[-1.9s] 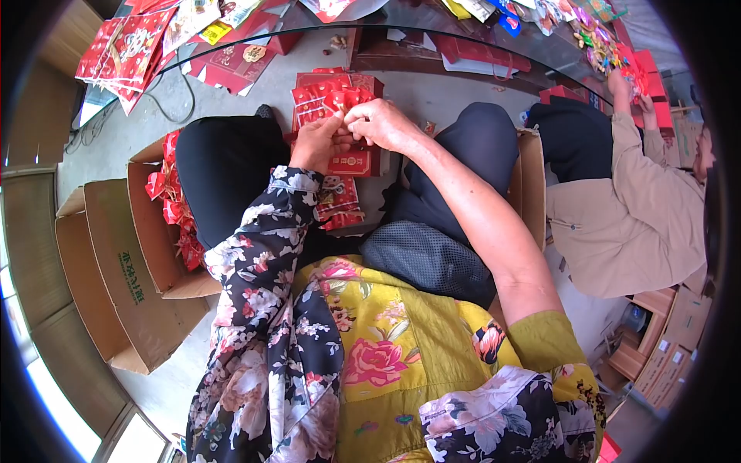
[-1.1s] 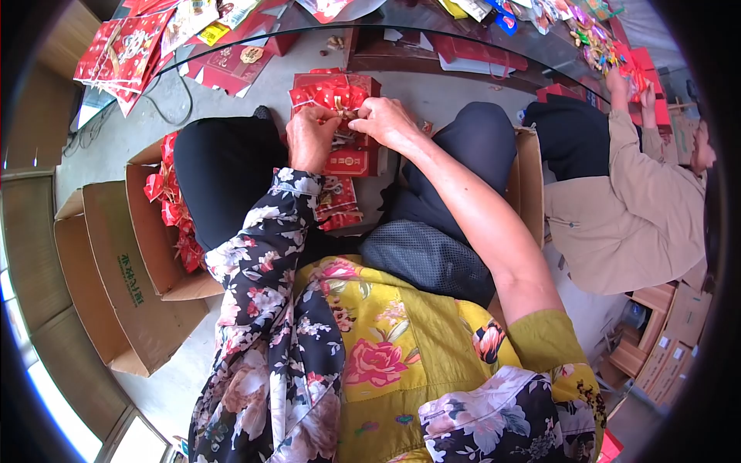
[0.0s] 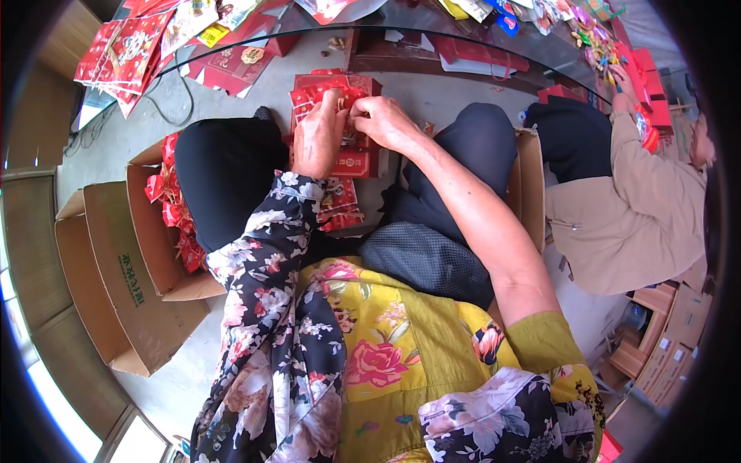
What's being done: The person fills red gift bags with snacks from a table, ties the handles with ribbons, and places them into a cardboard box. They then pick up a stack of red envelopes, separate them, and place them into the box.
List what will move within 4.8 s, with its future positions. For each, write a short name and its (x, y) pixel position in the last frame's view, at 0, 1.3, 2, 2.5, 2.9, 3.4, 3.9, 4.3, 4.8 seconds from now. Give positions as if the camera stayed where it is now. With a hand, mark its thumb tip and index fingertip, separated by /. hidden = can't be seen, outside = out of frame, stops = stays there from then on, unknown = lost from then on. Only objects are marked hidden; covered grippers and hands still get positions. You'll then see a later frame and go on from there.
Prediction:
red gift bag with gold ribbon: (339, 104) (337, 109) (339, 101) (87, 220) (151, 257) (191, 243) (192, 242) hidden hidden
red gift bag with gold ribbon: hidden hidden hidden (301, 123) (301, 123) (301, 123) (301, 123) (308, 118) (324, 118)
left hand: (344, 111)/(338, 99) (321, 115)/(320, 116) (325, 113)/(319, 95) (76, 242)/(65, 236) (138, 262)/(131, 256) (190, 248)/(189, 250) (165, 252)/(149, 247) (98, 170)/(85, 153) (284, 66)/(284, 56)
right hand: (352, 122)/(355, 120) (370, 115)/(373, 120) (378, 67)/(374, 63) (377, 74)/(371, 69) (366, 84)/(359, 82) (362, 98)/(355, 97) (357, 104)/(351, 102) (356, 104)/(354, 104) (359, 114)/(360, 112)

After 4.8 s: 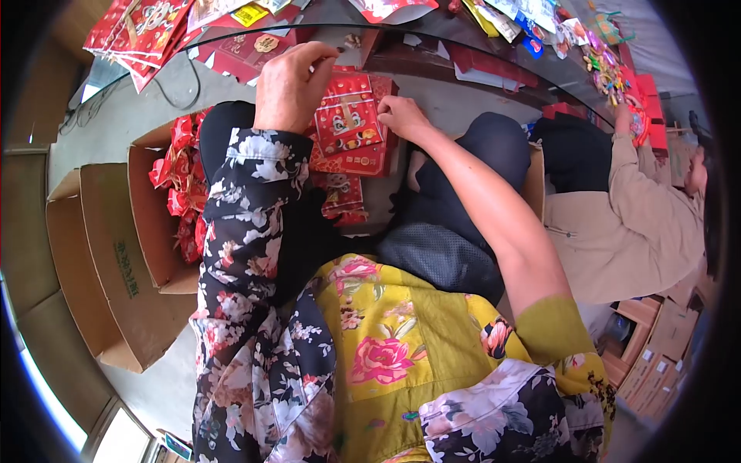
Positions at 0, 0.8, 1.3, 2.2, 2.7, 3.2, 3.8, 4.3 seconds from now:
red gift bag with gold ribbon: (347, 116) (355, 104) (362, 89) (353, 158) (333, 164) (336, 161) (343, 127) (369, 101)
left hand: (329, 61)/(330, 51) (335, 63)/(334, 54) (340, 59)/(324, 56) (361, 99)/(366, 94) (338, 68)/(341, 67) (344, 68)/(347, 68) (349, 85)/(341, 80) (367, 118)/(350, 93)
right hand: (381, 115)/(381, 113) (365, 131)/(363, 121) (387, 90)/(396, 86) (367, 119)/(366, 113) (366, 153)/(366, 139) (367, 152)/(366, 145) (364, 93)/(364, 93) (376, 72)/(379, 72)

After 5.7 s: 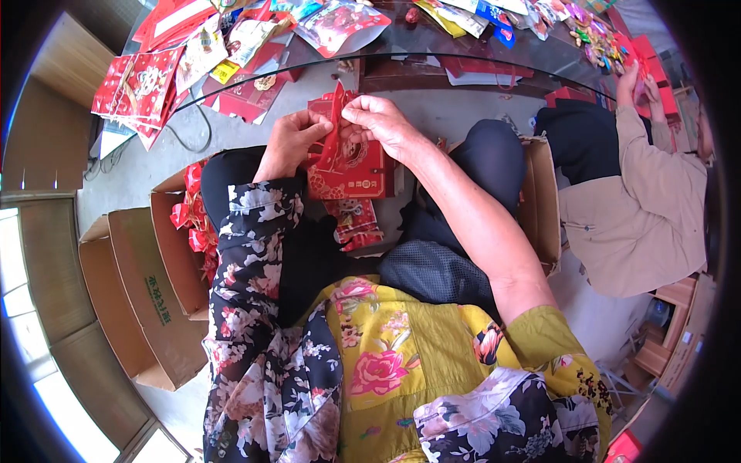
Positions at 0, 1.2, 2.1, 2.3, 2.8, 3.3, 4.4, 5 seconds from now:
red gift bag with gold ribbon: (335, 130) (336, 121) (340, 141) (340, 131) (330, 130) (331, 126) (342, 128) (344, 144)
white snack packet: (251, 41) (251, 41) (251, 41) (251, 41) (251, 41) outside hidden hidden
left hand: (329, 123)/(327, 128) (308, 127)/(316, 119) (324, 141)/(327, 132) (336, 146)/(339, 138) (321, 138)/(323, 134) (319, 132)/(318, 130) (326, 135)/(331, 130) (326, 138)/(329, 132)
right hand: (345, 109)/(342, 115) (355, 107)/(360, 114) (344, 125)/(336, 119) (353, 126)/(344, 124) (284, 58)/(262, 44) (286, 6)/outside (359, 90)/(351, 95) (234, 86)/(216, 72)

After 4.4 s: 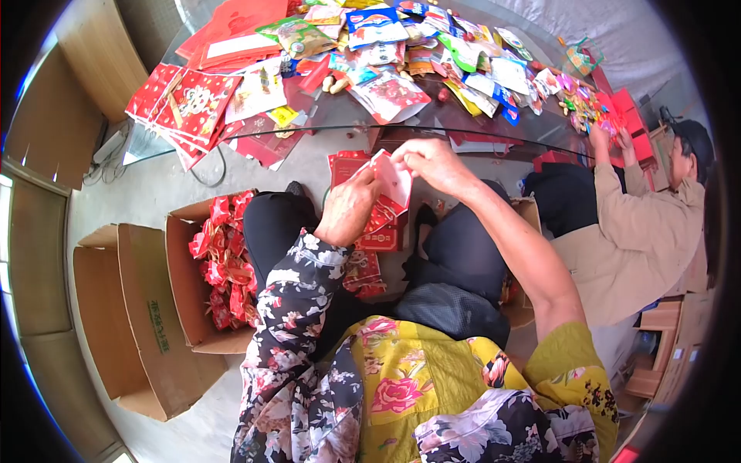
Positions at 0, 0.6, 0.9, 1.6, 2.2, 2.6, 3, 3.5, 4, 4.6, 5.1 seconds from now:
red gift bag with gold ribbon: (386, 191) (378, 204) (380, 199) (382, 199) (382, 189) (383, 188) (386, 187) (385, 185) (384, 187) (381, 203) (384, 199)
small yellow snack packet: (281, 116) (281, 116) (287, 113) (389, 166) hidden hidden hidden hidden hidden hidden hidden
small red snack packet: (314, 74) (314, 74) (314, 74) (314, 74) (314, 74) (314, 74) (303, 79) (301, 66) (318, 71) (384, 169) hidden
peanuts in shell: (335, 83) (335, 83) (335, 83) (335, 83) (335, 83) (335, 83) (332, 82) (329, 81) (326, 80) (408, 188) hidden
right hand: (403, 162)/(394, 164) (290, 135)/(276, 118) (302, 129)/(300, 118) (414, 159)/(422, 156) (375, 110)/(373, 102) (347, 87)/(337, 67) (337, 87)/(306, 77) (309, 82)/(307, 79) (321, 73)/(317, 68) (398, 171)/(397, 167) (397, 157)/(386, 153)

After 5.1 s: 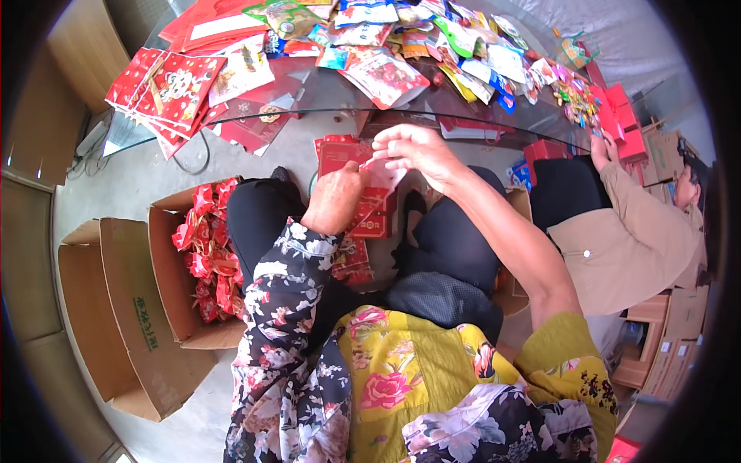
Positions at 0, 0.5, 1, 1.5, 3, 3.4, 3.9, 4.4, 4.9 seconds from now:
red gift bag with gold ribbon: (375, 188) (377, 186) (377, 187) (376, 196) (380, 184) (392, 180) (389, 181) stops
small light blue snack packet: (332, 57) (324, 56) (345, 72) (397, 171) hidden hidden hidden hidden hidden
left hand: (357, 186)/(363, 180) (351, 190)/(357, 182) (348, 189)/(357, 181) (359, 194)/(360, 189) (355, 200)/(358, 193) (363, 196)/(369, 195) (365, 194)/(366, 193) stops
right hand: (389, 145)/(378, 140) (340, 70)/(339, 51) (352, 76)/(351, 66) (390, 171)/(391, 172) (404, 180)/(405, 183) (416, 150)/(415, 148) (443, 126)/(440, 118) (440, 92)/(442, 81) (421, 168)/(418, 151)

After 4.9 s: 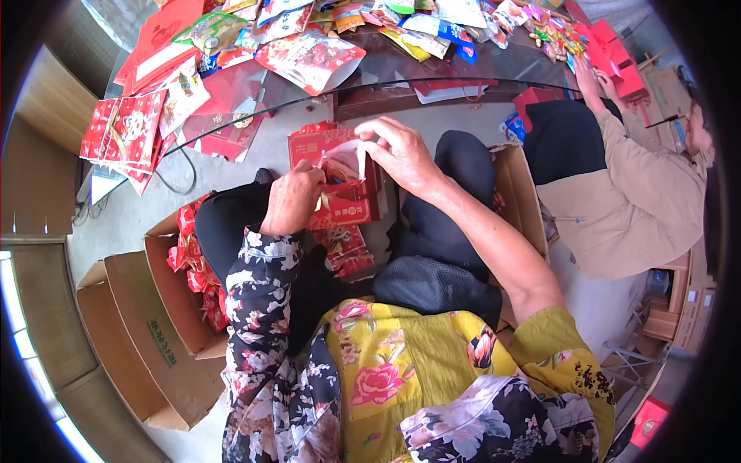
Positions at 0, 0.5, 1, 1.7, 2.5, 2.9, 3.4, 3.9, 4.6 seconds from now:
red gift bag with gold ribbon: (342, 171) (332, 152) (320, 159) (315, 149) (310, 151) (306, 153) stops
left hand: (321, 187)/(319, 183) (329, 162)/(322, 159) (324, 171)/(319, 165) (323, 164)/(337, 163) (312, 164)/(326, 160) (310, 167)/(322, 165) (308, 166)/(321, 164) (305, 168)/(317, 166) (303, 169)/(316, 169)
right hand: (369, 148)/(362, 130) (346, 159)/(343, 174) (326, 185)/(325, 199) (340, 162)/(344, 181) (346, 186)/(351, 192) (351, 159)/(353, 165) (341, 182)/(346, 191) (349, 189)/(351, 194) (334, 185)/(343, 184)

